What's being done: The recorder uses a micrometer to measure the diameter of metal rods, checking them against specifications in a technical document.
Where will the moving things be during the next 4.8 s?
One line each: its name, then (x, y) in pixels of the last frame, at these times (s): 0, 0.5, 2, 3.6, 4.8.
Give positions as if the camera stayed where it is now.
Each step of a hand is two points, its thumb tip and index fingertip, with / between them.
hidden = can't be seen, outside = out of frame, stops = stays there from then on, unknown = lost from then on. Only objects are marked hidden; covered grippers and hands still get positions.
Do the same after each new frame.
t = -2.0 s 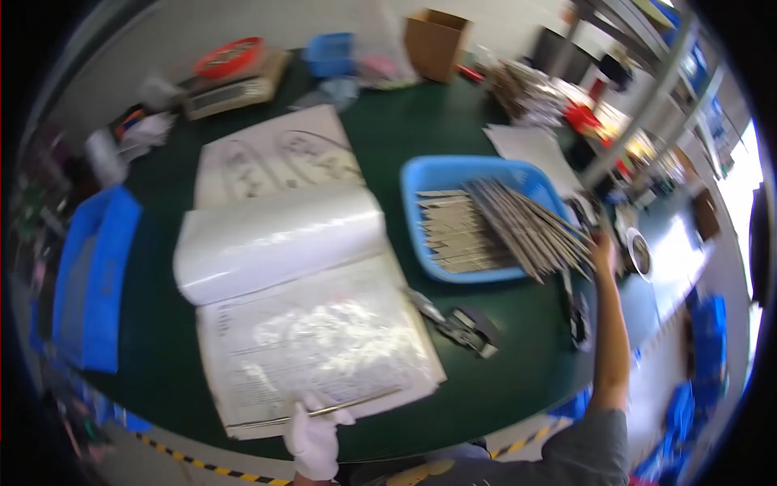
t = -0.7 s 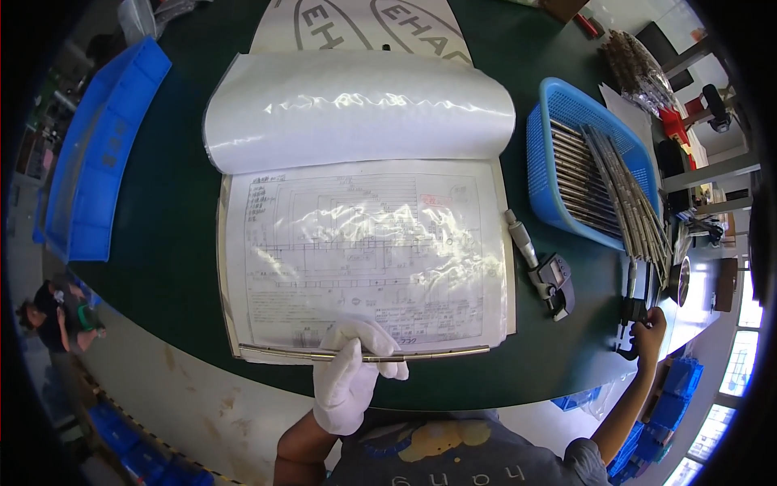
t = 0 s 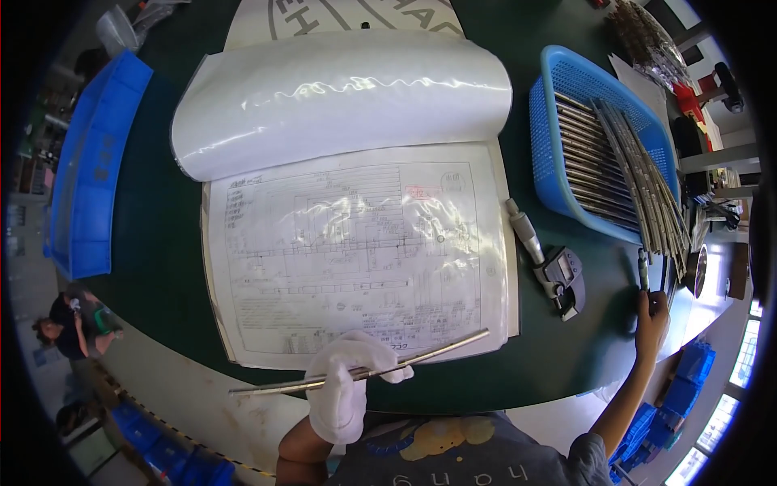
steel rod: (362, 373) (338, 361) (344, 273) (359, 293) (357, 290)
black and silver digital micrometer: (646, 293) (651, 294) (541, 184) hidden (476, 204)
left hand: (327, 367)/(386, 368) (330, 362)/(349, 343) (283, 234)/(305, 266) (317, 247)/(336, 270) (317, 246)/(338, 266)
right hand: (645, 291)/(647, 301) (647, 291)/(649, 297) (626, 110)/(605, 228) unknown

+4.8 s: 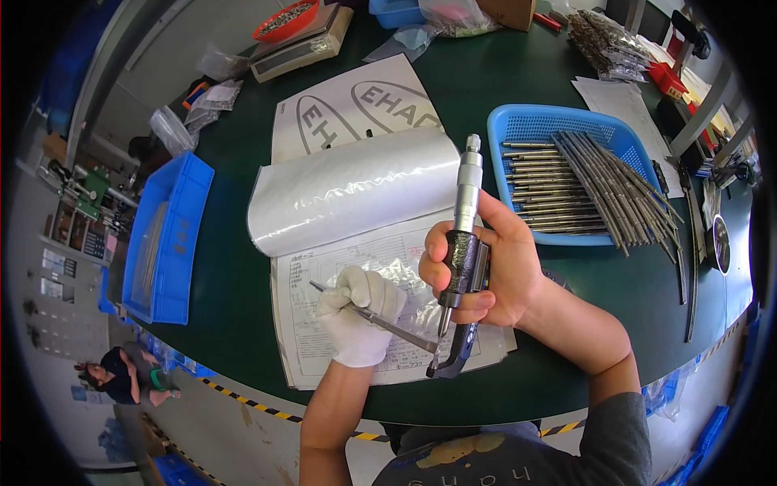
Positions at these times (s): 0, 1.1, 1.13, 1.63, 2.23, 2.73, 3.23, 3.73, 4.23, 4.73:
steel rod: (373, 317) (372, 315) (372, 315) (369, 321) (370, 305) (371, 292) (312, 285) (283, 260) (275, 263) (277, 263)
black and silver digital micrometer: (463, 253) (459, 254) (459, 254) (456, 264) (446, 272) (455, 268) (465, 235) (454, 228) (448, 245) (446, 252)
left hand: (345, 289)/(359, 302) (348, 286)/(361, 301) (348, 286)/(361, 301) (346, 290)/(359, 304) (344, 257)/(381, 275) (345, 251)/(368, 276) (274, 253)/(297, 279) (248, 263)/(265, 262) stops
right hand: (475, 189)/(441, 249) (495, 176)/(439, 253) (497, 174)/(438, 253) (494, 182)/(431, 275) (473, 201)/(415, 305) (492, 201)/(422, 299) (484, 168)/(437, 246) (465, 215)/(438, 224) (460, 237)/(437, 243) (459, 249)/(435, 252)

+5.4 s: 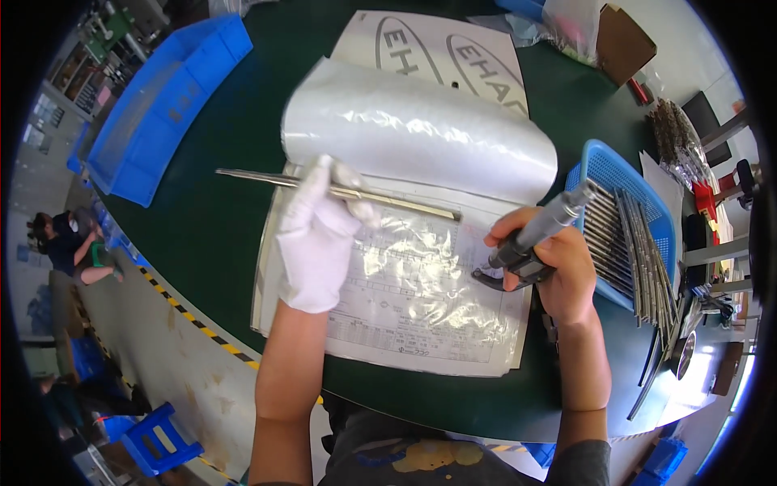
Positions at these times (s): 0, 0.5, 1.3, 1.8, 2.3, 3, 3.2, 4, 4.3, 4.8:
steel rod: (338, 191) (448, 274) (457, 290) (451, 296) (446, 296) (448, 297) (437, 297) (456, 310) (478, 326) (476, 322)
black and silver digital micrometer: (524, 242) (567, 260) (569, 272) (574, 278) (568, 277) (553, 263) (555, 259) (563, 261) (564, 254) (564, 255)
left hand: (313, 162)/(339, 178) (456, 248)/(460, 280) (457, 251)/(464, 288) (456, 250)/(463, 289) (454, 255)/(459, 290) (442, 251)/(488, 251) (436, 226)/(469, 221) (412, 204)/(431, 242) (440, 231)/(456, 270) (430, 226)/(451, 264)
right hand: (547, 242)/(502, 235) (614, 205)/(534, 264) (632, 220)/(538, 280) (640, 230)/(542, 284) (633, 226)/(533, 283) (608, 215)/(509, 262) (605, 209)/(512, 262) (608, 216)/(536, 265) (609, 214)/(542, 254) (614, 211)/(539, 249)

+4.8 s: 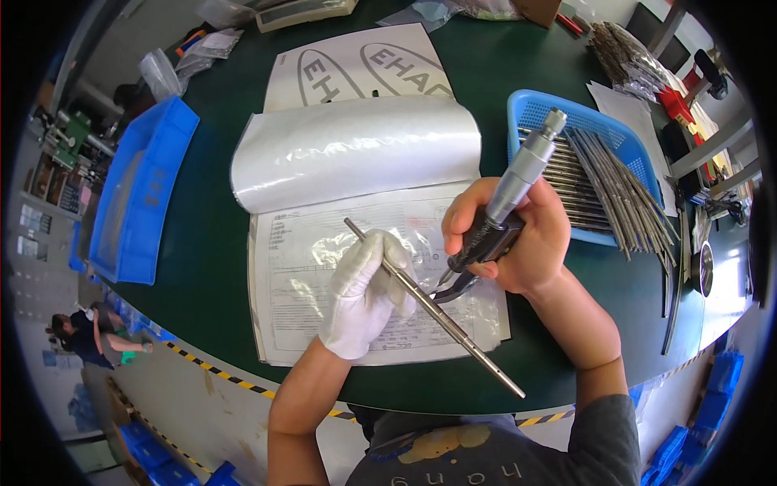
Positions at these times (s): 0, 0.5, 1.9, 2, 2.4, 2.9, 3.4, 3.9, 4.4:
steel rod: (433, 309) (437, 300) (453, 223) (460, 211) (463, 196) (498, 215) (455, 191) (482, 201) (487, 205)
black and silver digital micrometer: (494, 221) (495, 218) (659, 183) (656, 183) (637, 181) (626, 188) (553, 199) (518, 200) (520, 196)
left hand: (365, 235)/(394, 263) (385, 241)/(408, 264) (432, 243)/(455, 224) (440, 249)/(455, 222) (458, 256)/(469, 221) (470, 270)/(489, 262) (442, 262)/(461, 243) (455, 273)/(471, 254) (451, 278)/(474, 262)
right hand: (536, 159)/(465, 225) (542, 162)/(465, 220) (701, 174)/(663, 143) (698, 173)/(659, 144) (685, 163)/(644, 145) (679, 169)/(630, 157) (601, 152)/(535, 181) (549, 168)/(500, 191) (548, 166)/(502, 183)

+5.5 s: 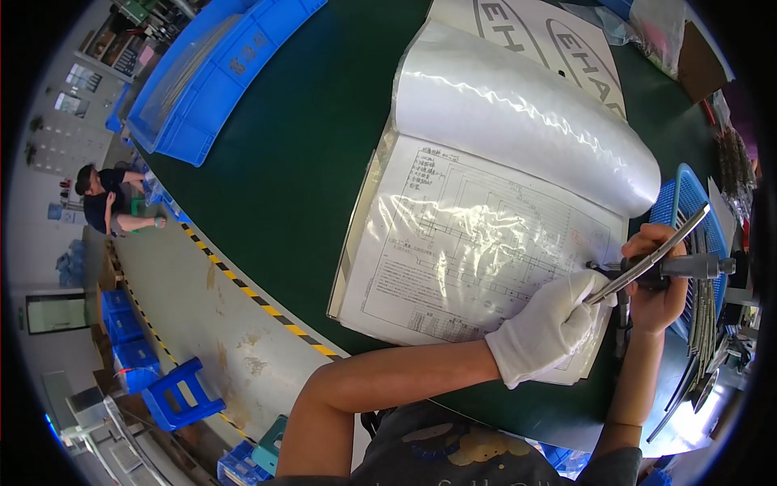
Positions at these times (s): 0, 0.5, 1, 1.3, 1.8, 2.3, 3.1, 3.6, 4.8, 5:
steel rod: (643, 265) (646, 267) (644, 268) (627, 221) (553, 200) (565, 224) (557, 233) (574, 268) (557, 290) (544, 288)
black and silver digital micrometer: (662, 267) (662, 269) (663, 268) (658, 267) (662, 279) (661, 309) (653, 306) (668, 312) (661, 297) (665, 299)
left hand: (583, 308)/(605, 300) (584, 310)/(604, 306) (581, 311)/(607, 304) (582, 289)/(610, 261) (564, 254)/(573, 188) (569, 269)/(579, 206) (558, 213)/(566, 254) (581, 246)/(577, 290) (567, 244)/(579, 271) (543, 223)/(564, 242)
right hand: (689, 259)/(645, 227) (685, 258)/(646, 235) (685, 259)/(647, 236) (686, 258)/(646, 238) (695, 259)/(645, 257) (702, 289)/(638, 297) (692, 278)/(628, 295) (709, 289)/(651, 305) (706, 275)/(641, 291) (704, 271)/(638, 291)

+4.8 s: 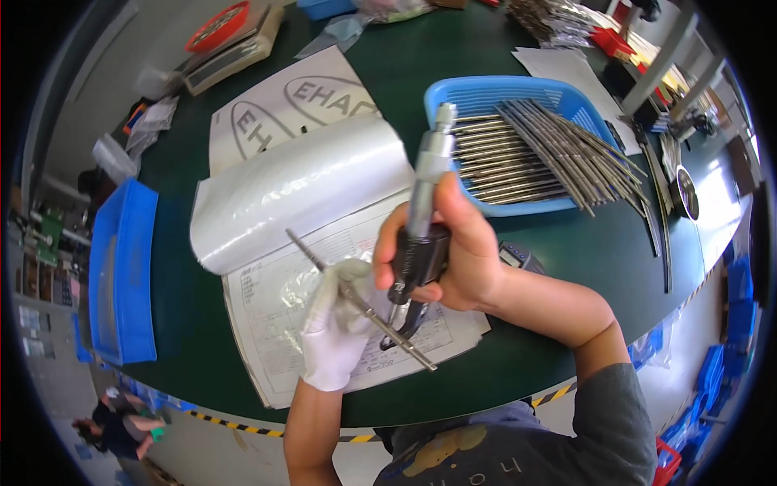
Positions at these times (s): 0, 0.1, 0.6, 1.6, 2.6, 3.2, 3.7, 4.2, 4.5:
left hand: (336, 268)/(368, 274) (316, 267)/(344, 264) (314, 268)/(337, 281) (325, 267)/(347, 279) (320, 269)/(341, 283) (329, 269)/(352, 284) (331, 266)/(354, 277) (332, 265)/(351, 278) (333, 265)/(358, 282)
right hand: (470, 164)/(391, 256) (454, 168)/(379, 262) (467, 161)/(388, 256) (468, 177)/(387, 272) (447, 170)/(384, 255) (453, 167)/(385, 256) (453, 180)/(376, 264) (448, 174)/(374, 260) (458, 166)/(380, 265)

